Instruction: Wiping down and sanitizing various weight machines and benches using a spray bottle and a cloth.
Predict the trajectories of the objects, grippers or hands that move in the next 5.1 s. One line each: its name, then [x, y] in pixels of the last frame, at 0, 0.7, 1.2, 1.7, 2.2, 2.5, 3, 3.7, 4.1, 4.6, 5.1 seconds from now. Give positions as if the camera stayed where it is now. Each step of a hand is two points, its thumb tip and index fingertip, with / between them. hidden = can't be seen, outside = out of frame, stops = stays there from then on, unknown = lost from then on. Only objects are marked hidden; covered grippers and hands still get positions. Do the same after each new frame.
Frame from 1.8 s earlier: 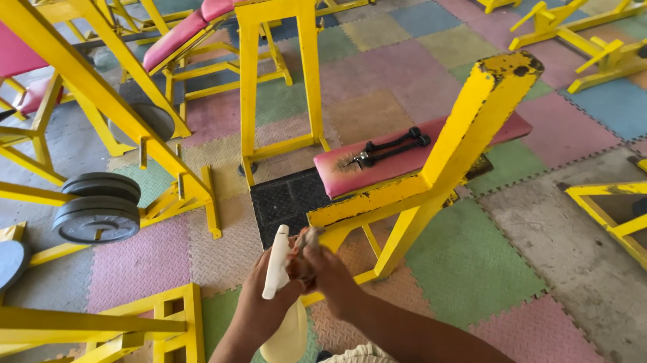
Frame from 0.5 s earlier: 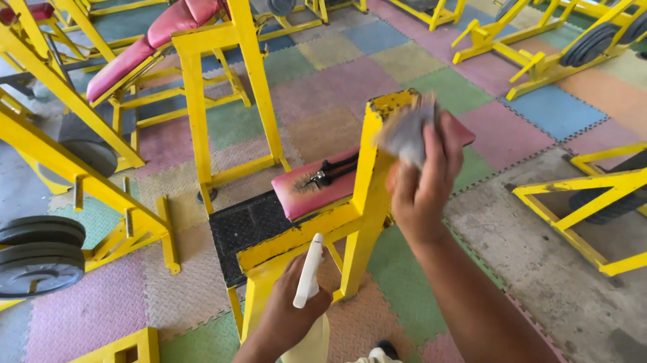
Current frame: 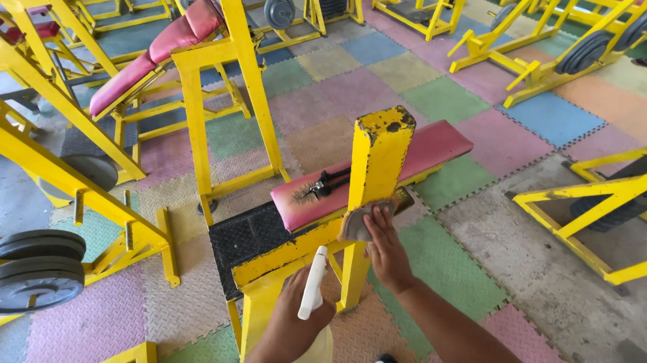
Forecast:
pale yellow spray bottle with white nozzle: [312, 310] [304, 310] [301, 311] [269, 323] [257, 333] [281, 327] [317, 302] [311, 286] [307, 287] [299, 299] [282, 306]
grey and orange cleaning cloth: [362, 222] [388, 128] [378, 191] [306, 227] [303, 239] [359, 249] [386, 248] [342, 225] [337, 211] hidden hidden
left hand: [329, 307]/[323, 262] [326, 304]/[314, 260] [323, 301]/[309, 259] [287, 310]/[271, 273] [272, 313]/[254, 276] [298, 311]/[288, 273] [340, 281]/[337, 263] [328, 269]/[317, 241] [322, 271]/[306, 239] [315, 280]/[301, 244] [299, 284]/[289, 254]
right hand: [373, 240]/[370, 216] [350, 144]/[351, 118] [352, 221]/[346, 196] [298, 246]/[298, 229] [312, 255]/[299, 240] [361, 241]/[361, 226] [396, 234]/[391, 223] [354, 241]/[350, 224] [343, 243]/[339, 218] [356, 240]/[357, 231] [337, 224]/[338, 213]

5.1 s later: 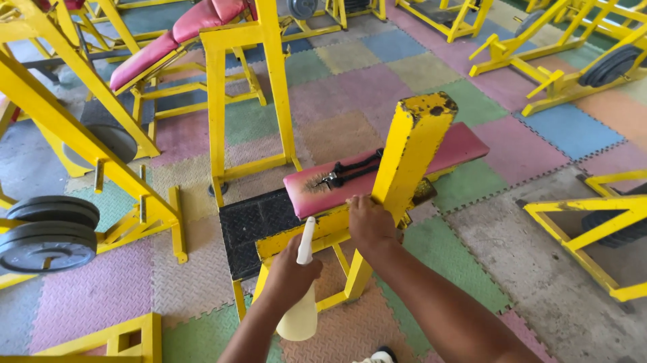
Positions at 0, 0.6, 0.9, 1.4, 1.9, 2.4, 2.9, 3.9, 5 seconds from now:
pale yellow spray bottle with white nozzle: [300, 282] [270, 304] [237, 306] [264, 315] [298, 301] [329, 292] [333, 293] [416, 250] [469, 193]
grey and orange cleaning cloth: hidden [345, 207] [259, 248] [321, 259] [357, 229] [443, 178] [388, 199] [434, 103] [469, 80]
left hand: [319, 263]/[310, 234] [288, 283]/[275, 249] [255, 286]/[239, 251] [279, 296]/[267, 258] [315, 286]/[304, 246] [348, 278]/[345, 239] [351, 282]/[347, 243] [432, 239]/[410, 203] [479, 188]/[463, 151]
right hand: [356, 211]/[357, 200] [350, 232]/[343, 199] [273, 268]/[263, 245] [321, 277]/[310, 273] [363, 242]/[349, 238] [448, 188]/[464, 166] [384, 215]/[394, 194] [431, 104]/[430, 75] [480, 71]/[460, 64]

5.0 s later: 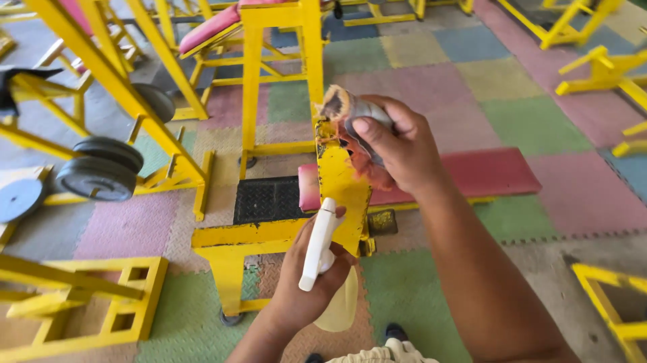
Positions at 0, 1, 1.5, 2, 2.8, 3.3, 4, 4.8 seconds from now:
pale yellow spray bottle with white nozzle: [328, 266] [429, 294] [442, 292] [461, 234] [503, 236] [497, 239] [497, 250] [484, 244]
grey and orange cleaning cloth: [356, 131] [378, 217] [402, 227] [456, 153] [415, 199] [476, 142] [404, 204] [421, 178]
left hand: [344, 264]/[340, 214] [435, 273]/[406, 241] [444, 268]/[411, 237] [453, 211]/[422, 205] [491, 217]/[458, 213] [487, 220]/[452, 218] [485, 230]/[449, 233] [473, 223]/[440, 223]
right hand: [363, 124]/[354, 109] [383, 228]/[379, 198] [407, 219]/[391, 211] [458, 145]/[443, 125] [427, 205]/[426, 213] [472, 142]/[493, 134] [404, 180]/[397, 194] [420, 168]/[404, 166]

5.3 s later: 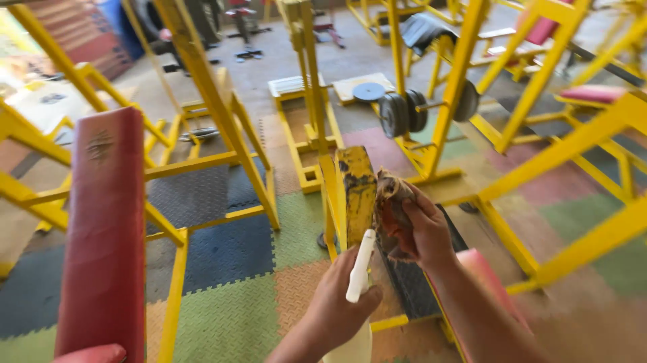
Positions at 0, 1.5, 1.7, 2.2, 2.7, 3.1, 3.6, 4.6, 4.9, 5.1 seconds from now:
pale yellow spray bottle with white nozzle: [353, 298] [469, 300] [461, 264] [447, 245] [450, 264] [450, 250] [451, 246] [416, 226] [406, 217] [403, 228]
grey and orange cleaning cloth: [392, 214] [429, 195] [432, 172] [432, 121] [392, 216] [405, 198] [416, 173] [400, 185] [368, 188] [367, 185]
left hand: [376, 291]/[366, 250] [469, 272]/[430, 251] [461, 237]/[424, 224] [445, 226]/[407, 218] [443, 244]/[408, 229] [447, 231]/[416, 217] [442, 229]/[410, 211] [410, 212]/[391, 204] [406, 219]/[388, 203] [402, 226]/[384, 213]
right hand: [406, 203]/[398, 184] [437, 182]/[427, 173] [437, 163]/[427, 154] [439, 133]/[434, 106] [393, 230]/[395, 210] [404, 197]/[401, 181] [420, 186]/[416, 155] [403, 178]/[395, 170] [376, 202]/[370, 185] [373, 196]/[368, 179]

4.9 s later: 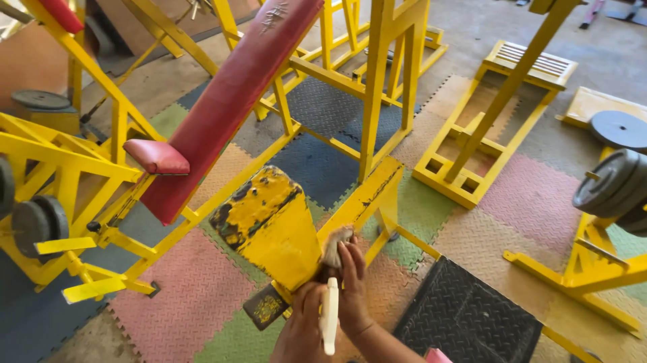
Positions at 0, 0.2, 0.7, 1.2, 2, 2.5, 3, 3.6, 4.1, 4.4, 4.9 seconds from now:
pale yellow spray bottle with white nozzle: [330, 320] [326, 324] [329, 328] [315, 341] outside outside outside outside outside outside outside
grey and orange cleaning cloth: [338, 248] [344, 244] [397, 177] [368, 216] [312, 323] outside [238, 351] outside outside outside [251, 359]
left hand: [333, 320]/[325, 286] [333, 321]/[324, 289] [332, 336]/[322, 299] [317, 345]/[312, 303] outside outside outside outside outside outside outside
right hand: [332, 269]/[340, 247] [339, 260]/[350, 238] [400, 175]/[402, 166] [365, 215]/[380, 198] [316, 316]/[316, 301] outside/[292, 349] outside/[243, 352] outside outside outside outside/[287, 350]

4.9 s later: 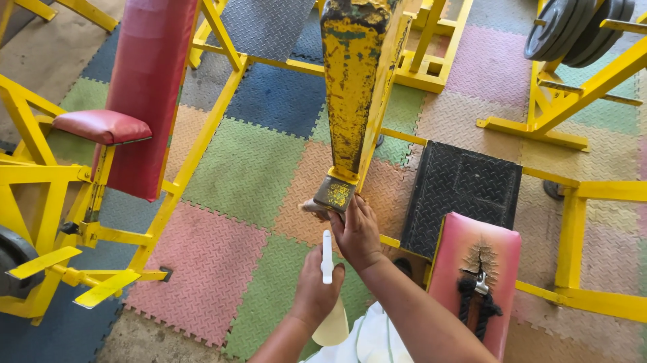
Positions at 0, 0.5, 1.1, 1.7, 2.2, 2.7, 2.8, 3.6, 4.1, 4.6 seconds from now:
pale yellow spray bottle with white nozzle: [329, 289] [329, 287] [319, 291] [309, 295] [287, 300] [288, 288] [295, 288] [295, 229] [272, 201] [239, 189]
grey and orange cleaning cloth: [315, 208] [313, 205] [319, 196] [408, 164] [315, 172] [367, 211] [378, 220] [392, 187] [375, 139] [314, 144]
left hand: [340, 269]/[326, 244] [343, 265]/[327, 239] [333, 267]/[317, 244] [324, 275]/[306, 247] [306, 279]/[289, 243] [304, 276]/[292, 235] [308, 276]/[298, 230] [327, 207]/[318, 167] [291, 198]/[295, 155] [263, 169]/[262, 126]
right hand: [332, 215]/[347, 189] [331, 208]/[333, 198] [343, 201]/[346, 195] [412, 181]/[438, 165] [326, 190]/[308, 177] [383, 216]/[376, 204] [392, 228]/[385, 216] [402, 198]/[397, 181] [372, 161]/[400, 125] [318, 167]/[294, 151]

